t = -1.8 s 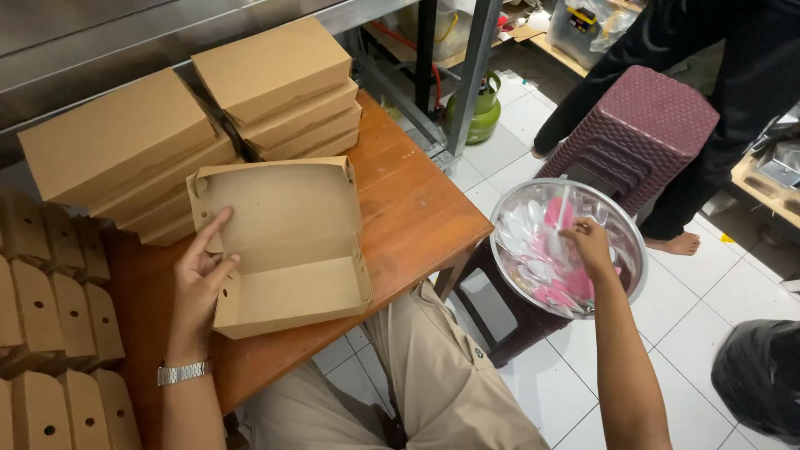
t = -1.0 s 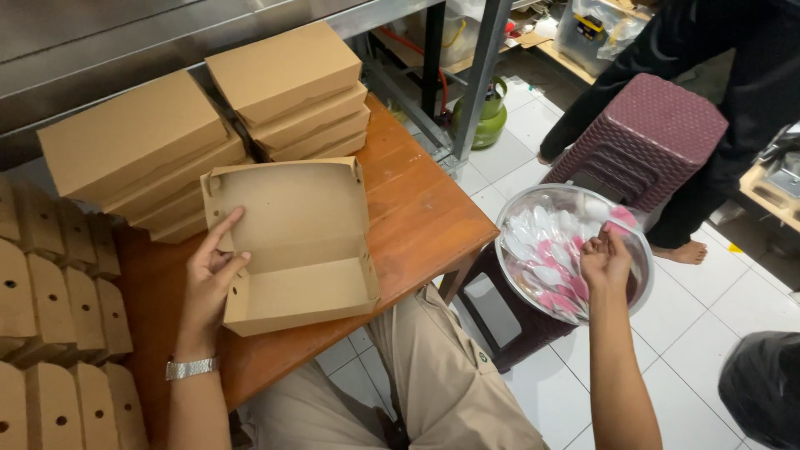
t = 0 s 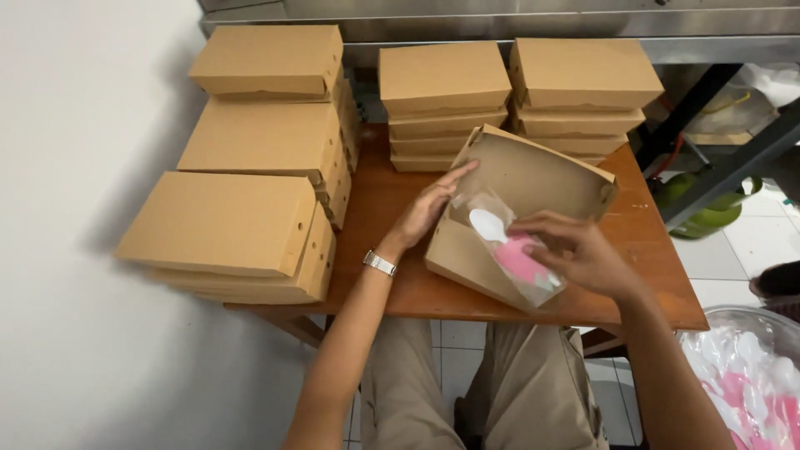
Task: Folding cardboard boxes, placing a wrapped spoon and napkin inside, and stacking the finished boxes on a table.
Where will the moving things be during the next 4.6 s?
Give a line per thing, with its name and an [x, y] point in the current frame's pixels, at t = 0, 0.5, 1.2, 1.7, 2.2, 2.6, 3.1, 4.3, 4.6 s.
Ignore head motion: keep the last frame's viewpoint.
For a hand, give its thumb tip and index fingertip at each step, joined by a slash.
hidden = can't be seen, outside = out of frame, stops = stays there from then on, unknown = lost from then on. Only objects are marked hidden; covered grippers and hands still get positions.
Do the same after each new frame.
brown cardboard food box: [522, 215] [518, 213] [483, 239] [481, 251] [475, 260] [477, 268] [508, 283] [499, 296] [465, 256]
wrapped spoon with pink napkin: [510, 250] [498, 253] [480, 261] [480, 261] hidden hidden hidden hidden hidden
left hand: [452, 188]/[474, 163] [462, 199]/[468, 176] [417, 227]/[393, 215] [415, 225]/[410, 202] [409, 239]/[417, 219] [427, 271]/[423, 235] [538, 279]/[533, 206] [531, 288]/[513, 187] [471, 232]/[455, 177]
right hand: [523, 253]/[506, 229] [520, 243]/[518, 237] [544, 228]/[547, 229] [544, 236]/[543, 234] [535, 252]/[528, 229] [533, 332]/[527, 243] [552, 270]/[539, 216] [570, 231]/[529, 228] [500, 366]/[476, 256]

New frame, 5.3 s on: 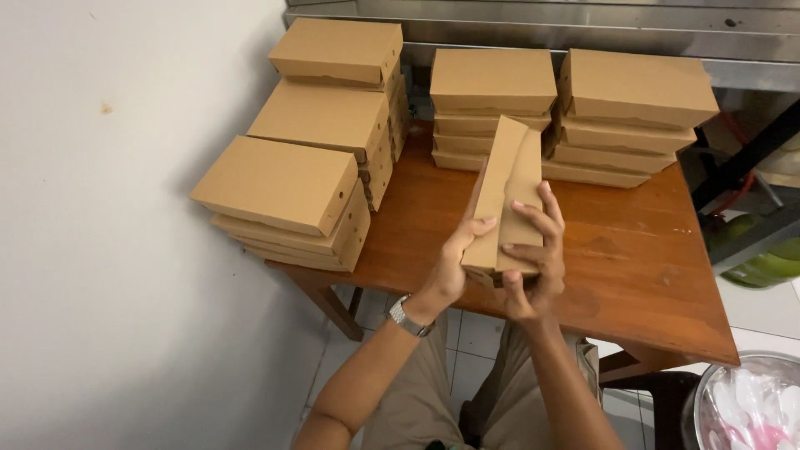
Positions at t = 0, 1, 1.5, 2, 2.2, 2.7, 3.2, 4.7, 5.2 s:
brown cardboard food box: [506, 200] [531, 223] [502, 208] [502, 227] [502, 227] [499, 226] [496, 215] [503, 242] [503, 243]
left hand: [496, 234]/[492, 181] [531, 253]/[548, 223] [482, 187]/[482, 149] [465, 163]/[498, 186] [460, 162]/[497, 191] [461, 164]/[496, 194] [480, 203]/[486, 170] [490, 201]/[502, 202] [488, 198]/[504, 200]
right hand: [506, 272]/[502, 246] [551, 210]/[549, 194] [554, 174]/[532, 197] [528, 185]/[513, 203] [528, 185]/[514, 205] [526, 187]/[516, 205] [583, 180]/[559, 183] [526, 274]/[579, 220] [518, 273]/[566, 221]

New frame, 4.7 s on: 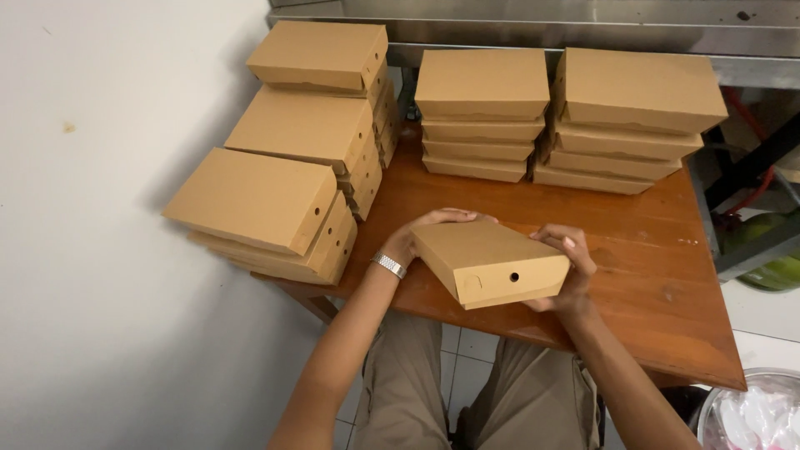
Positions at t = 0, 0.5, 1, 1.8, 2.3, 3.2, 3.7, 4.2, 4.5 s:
brown cardboard food box: [490, 261] [489, 263] [485, 245] [485, 228] [488, 229] [489, 217] [490, 233] [491, 221] [515, 205]
left hand: [477, 216]/[491, 216] [475, 213]/[492, 215] [455, 193]/[468, 185] [427, 209]/[456, 176] [431, 195]/[454, 176] [449, 186]/[455, 168] [461, 188]/[471, 196] [439, 181]/[455, 191] [439, 171]/[462, 174]
right hand: [513, 297]/[568, 241] [504, 296]/[554, 242] [507, 302]/[564, 212] [523, 223]/[511, 208] [527, 212]/[526, 195] [564, 206]/[552, 194] [555, 230]/[539, 199] [561, 213]/[544, 189] [580, 203]/[564, 188]

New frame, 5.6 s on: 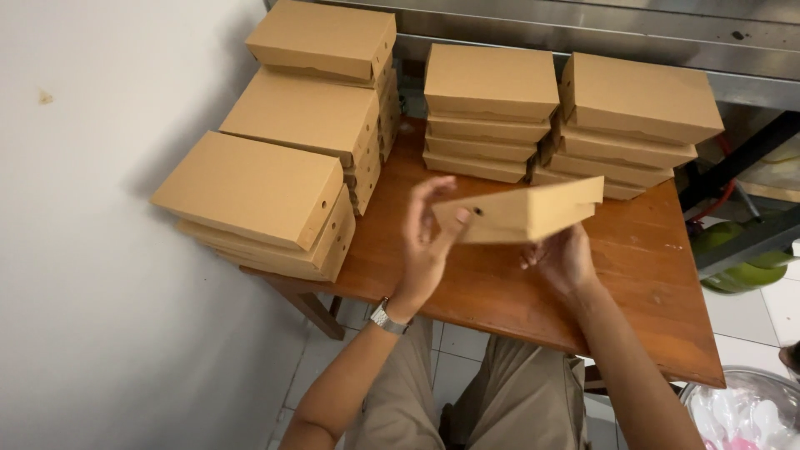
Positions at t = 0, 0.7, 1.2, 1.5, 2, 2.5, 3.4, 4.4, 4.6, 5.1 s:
brown cardboard food box: [519, 212] [504, 213] [493, 197] [479, 187] [496, 194] [584, 45] [495, 52] [504, 50] stops
left hand: [470, 213]/[454, 178] [429, 208]/[429, 182] [420, 204]/[422, 185] [417, 204]/[421, 199] [430, 234]/[431, 211] [506, 215]/[497, 213] [464, 192]/[461, 191] [459, 195]/[455, 197] stops
right hand: [566, 209]/[532, 216] [571, 204]/[550, 236] [557, 211]/[552, 190] [554, 214]/[525, 215] [519, 233]/[535, 202] [590, 100]/[625, 64] [496, 84]/[543, 33] [323, 92]/[335, 20] [308, 80]/outside [328, 90]/[333, 14]

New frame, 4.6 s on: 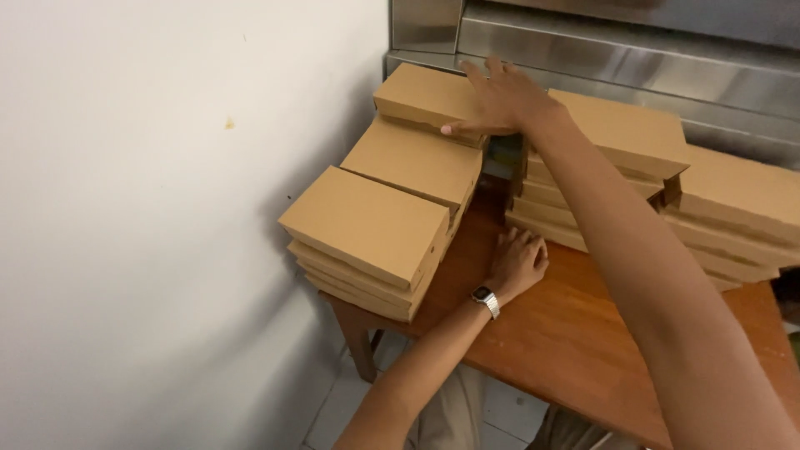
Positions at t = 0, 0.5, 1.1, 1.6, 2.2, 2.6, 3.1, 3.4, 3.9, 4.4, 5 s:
brown cardboard food box: [431, 100] [434, 99] [498, 175] [560, 290] [597, 275] [587, 276] [632, 294] [636, 298] [635, 300] [645, 294] [639, 339]
left hand: [544, 258]/[540, 258] [548, 259]/[543, 258] [576, 258]/[579, 260] [617, 263]/[622, 271] [564, 246]/[568, 265] [611, 300]/[534, 224] [695, 308]/[659, 204] [677, 314]/[652, 210] [668, 309]/[646, 212] [600, 255]/[597, 219] [558, 204]/[607, 239]
right hand: [442, 132]/[461, 61] [451, 142]/[463, 79] [542, 248]/[548, 137] [612, 336]/[620, 270] [653, 310]/[666, 297] [644, 335]/[630, 288] [665, 325]/[641, 276] [679, 316]/[675, 259] [672, 335]/[671, 260] [749, 305]/[716, 274] [741, 304]/[726, 263]

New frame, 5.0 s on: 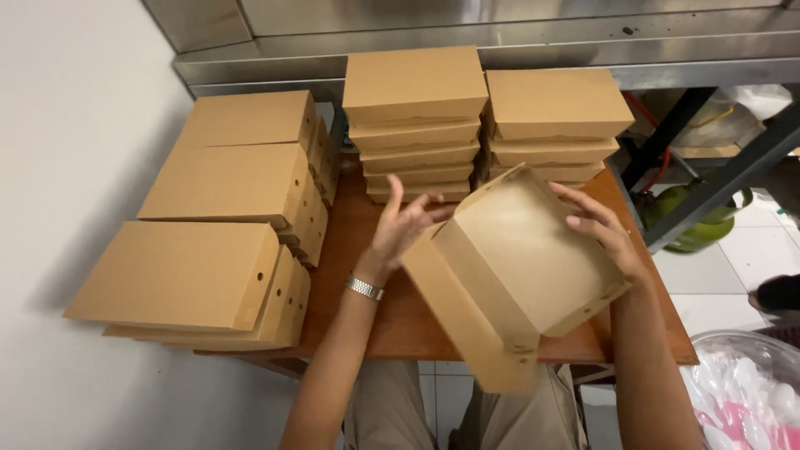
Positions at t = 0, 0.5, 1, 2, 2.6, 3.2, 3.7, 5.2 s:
brown cardboard food box: [512, 275] [501, 299] [489, 269] [487, 242] [484, 241] [496, 244] [507, 246] [502, 260]
wrapped spoon with pink napkin: hidden hidden hidden hidden outside [799, 345] [507, 255] [494, 290]
left hand: [387, 181]/[443, 200] [462, 256]/[482, 205] [444, 223]/[455, 198] [430, 218]/[438, 199] [427, 218]/[436, 200] [445, 223]/[452, 202] [452, 220]/[459, 196] [433, 246]/[420, 221]
right hand: [567, 220]/[551, 183] [555, 220]/[535, 204] [623, 212]/[603, 203] [739, 408]/[745, 397] outside outside [499, 269]/[505, 247] [568, 261]/[573, 251]

